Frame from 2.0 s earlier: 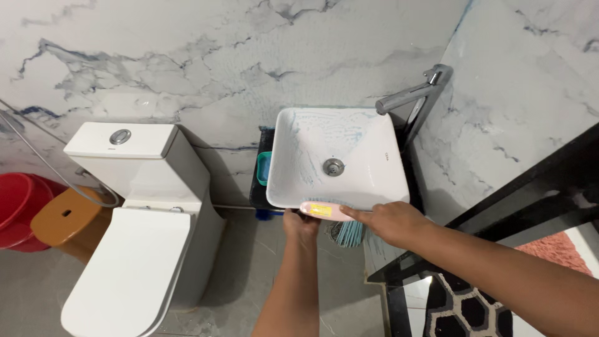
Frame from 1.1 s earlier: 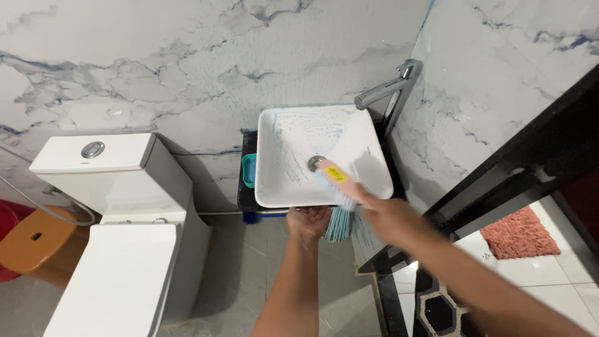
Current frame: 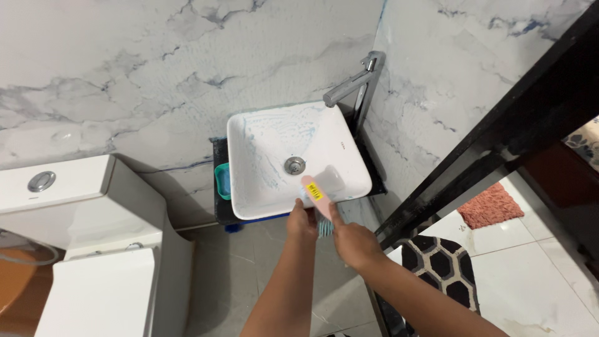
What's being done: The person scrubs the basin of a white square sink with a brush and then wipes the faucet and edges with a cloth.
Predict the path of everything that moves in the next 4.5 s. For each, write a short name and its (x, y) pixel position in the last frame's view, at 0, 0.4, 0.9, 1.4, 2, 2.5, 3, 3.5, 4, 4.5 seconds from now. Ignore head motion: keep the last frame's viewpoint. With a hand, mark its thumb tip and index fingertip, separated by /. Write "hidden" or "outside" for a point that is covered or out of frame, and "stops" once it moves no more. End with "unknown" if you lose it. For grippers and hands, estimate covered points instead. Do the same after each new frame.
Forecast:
pink scrub brush with yellow label: (320, 199) (354, 190) (320, 177) (355, 175) (345, 190) (341, 194) (342, 141) (357, 163) (353, 134) (335, 132)
left hand: (297, 199)/(309, 196) (303, 201)/(314, 203) (294, 204)/(292, 210) (311, 205)/(307, 195) (314, 202)/(312, 196) (314, 203)/(311, 195) (318, 203)/(307, 194) (319, 211)/(296, 193) (315, 216)/(289, 192) (301, 222)/(275, 191)
right hand: (337, 232)/(336, 201) (371, 217)/(370, 191) (334, 205)/(333, 177) (368, 202)/(371, 177) (359, 221)/(363, 196) (351, 225)/(353, 194) (364, 157)/(352, 138) (373, 188)/(373, 167) (355, 153)/(363, 134) (351, 151)/(347, 132)

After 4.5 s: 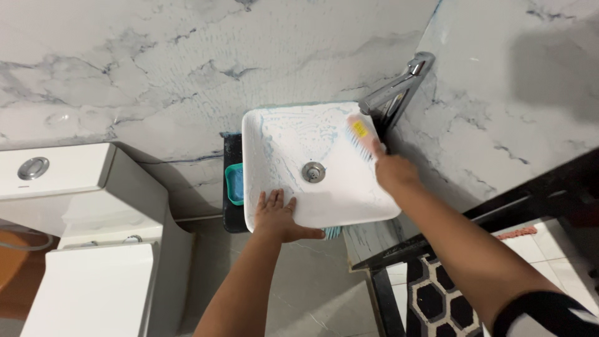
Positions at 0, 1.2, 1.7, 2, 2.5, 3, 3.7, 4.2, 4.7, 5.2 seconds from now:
pink scrub brush with yellow label: (366, 139) (333, 179) (323, 184) (364, 164) (371, 173) (365, 180) (303, 200) (339, 189) (345, 141) (258, 132)
left hand: (323, 242)/(293, 200) (324, 234)/(283, 196) (325, 238)/(279, 196) (327, 242)/(276, 195) (256, 200)/(247, 182) (261, 202)/(255, 186) (253, 197)/(256, 187) (272, 205)/(255, 185) (275, 212)/(260, 178) (277, 212)/(263, 179)
right hand: (382, 164)/(380, 141) (350, 193)/(348, 175) (342, 204)/(334, 183) (382, 182)/(375, 163) (388, 184)/(383, 171) (364, 195)/(362, 183) (310, 216)/(312, 201) (353, 206)/(357, 192) (350, 155)/(357, 165) (270, 147)/(281, 156)

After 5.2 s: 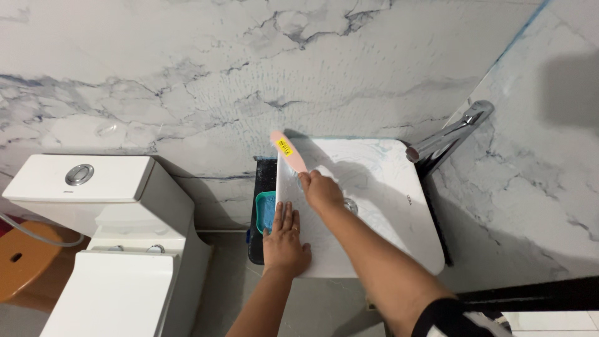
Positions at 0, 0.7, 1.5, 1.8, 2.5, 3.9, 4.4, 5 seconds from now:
pink scrub brush with yellow label: (293, 158) (304, 154) (416, 163) (390, 147) (321, 160) (333, 204) (379, 181) (340, 227)
teal soap dish with blue soap: (267, 212) (267, 212) (267, 212) (267, 212) (267, 212) (267, 212) (265, 214) (231, 244)
left hand: (305, 247)/(295, 210) (308, 245)/(299, 212) (307, 246)/(299, 214) (307, 247)/(299, 214) (306, 244)/(295, 210) (271, 220)/(266, 189) (275, 225)/(258, 197) (257, 252)/(214, 225)
right hand: (304, 175)/(312, 184) (316, 165)/(327, 167) (409, 169)/(400, 183) (384, 154)/(371, 163) (319, 171)/(311, 192) (345, 218)/(358, 229) (381, 197)/(381, 214) (358, 243)/(370, 253)

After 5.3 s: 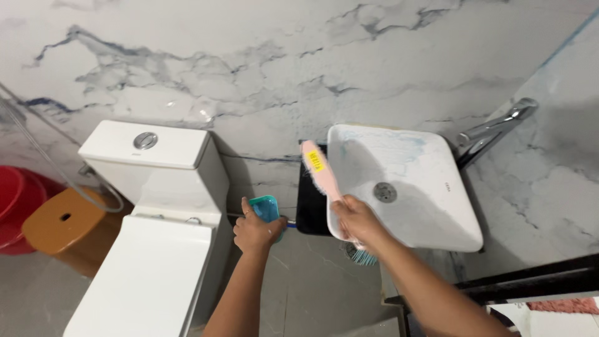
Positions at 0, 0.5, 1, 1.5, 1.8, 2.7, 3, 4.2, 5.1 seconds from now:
pink scrub brush with yellow label: (323, 176) (323, 212) (299, 157) (318, 151) (318, 163) (288, 138) (291, 132) (315, 124) (299, 118)
teal soap dish with blue soap: (265, 214) (209, 228) (214, 214) (228, 204) (230, 202) (232, 202) (231, 204) (252, 195) (252, 198)
left hand: (285, 224)/(241, 199) (239, 234)/(195, 214) (241, 231)/(199, 209) (251, 225)/(213, 203) (253, 224)/(214, 203) (264, 221)/(225, 199) (263, 224)/(225, 203) (283, 216)/(247, 191) (285, 217)/(247, 194)
right hand: (333, 203)/(329, 206) (320, 227)/(314, 236) (300, 163)/(291, 175) (315, 152)/(299, 159) (318, 163)/(305, 170) (301, 134)/(299, 135) (306, 125)/(304, 123) (328, 107)/(325, 109) (320, 107)/(310, 102)

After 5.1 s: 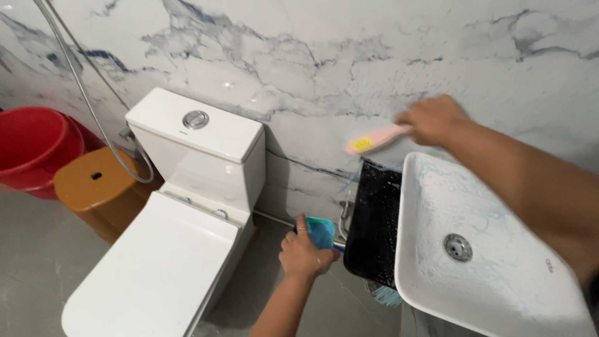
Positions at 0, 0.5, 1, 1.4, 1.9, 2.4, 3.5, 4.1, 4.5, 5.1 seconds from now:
pink scrub brush with yellow label: (379, 139) (357, 109) (339, 117) (324, 144) (335, 173) (350, 180) (391, 143) (409, 106) (352, 44) (426, 16)
teal soap dish with blue soap: (319, 236) (333, 230) (351, 228) (321, 233) (293, 236) (295, 237) (380, 233) (386, 234) (383, 242) (383, 242)
left hand: (338, 257)/(297, 214) (347, 251)/(309, 205) (365, 252)/(326, 204) (338, 254)/(298, 213) (309, 257)/(276, 223) (312, 258)/(276, 223) (388, 261)/(354, 209) (386, 245)/(355, 204) (353, 220)/(326, 189) (326, 229)/(301, 201)
right hand: (413, 133)/(399, 124) (394, 112)/(383, 101) (371, 120)/(359, 106) (350, 140)/(342, 135) (342, 159)/(341, 157) (354, 163)/(356, 162) (419, 139)/(413, 128) (446, 112)/(440, 96) (395, 51)/(389, 36) (459, 58)/(471, 37)

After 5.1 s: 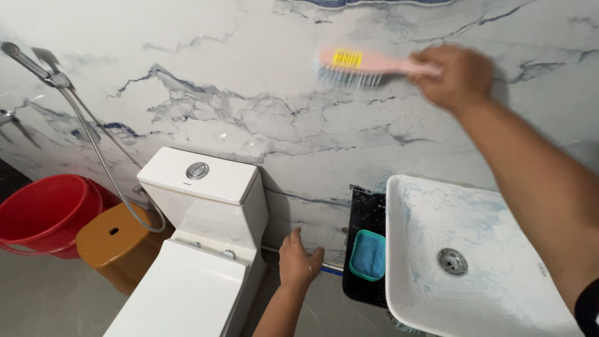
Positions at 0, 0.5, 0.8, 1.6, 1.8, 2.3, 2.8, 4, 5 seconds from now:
pink scrub brush with yellow label: (374, 65) (404, 113) (411, 80) (523, 127) (537, 133) (536, 151) (428, 156) (490, 43) (480, 255)
left hand: (321, 250)/(297, 227) (336, 240)/(312, 217) (349, 235)/(325, 211) (354, 242)/(332, 219) (369, 240)/(347, 217) (421, 251)/(397, 222) (414, 282)/(391, 230) (412, 282)/(389, 237) (414, 255)/(406, 242)
right hand: (407, 93)/(414, 76) (448, 108)/(439, 97) (454, 88)/(456, 70) (568, 126)/(570, 106) (589, 117)/(571, 100) (577, 140)/(572, 119) (461, 155)/(458, 145) (565, 32)/(563, 14) (489, 283)/(484, 294)

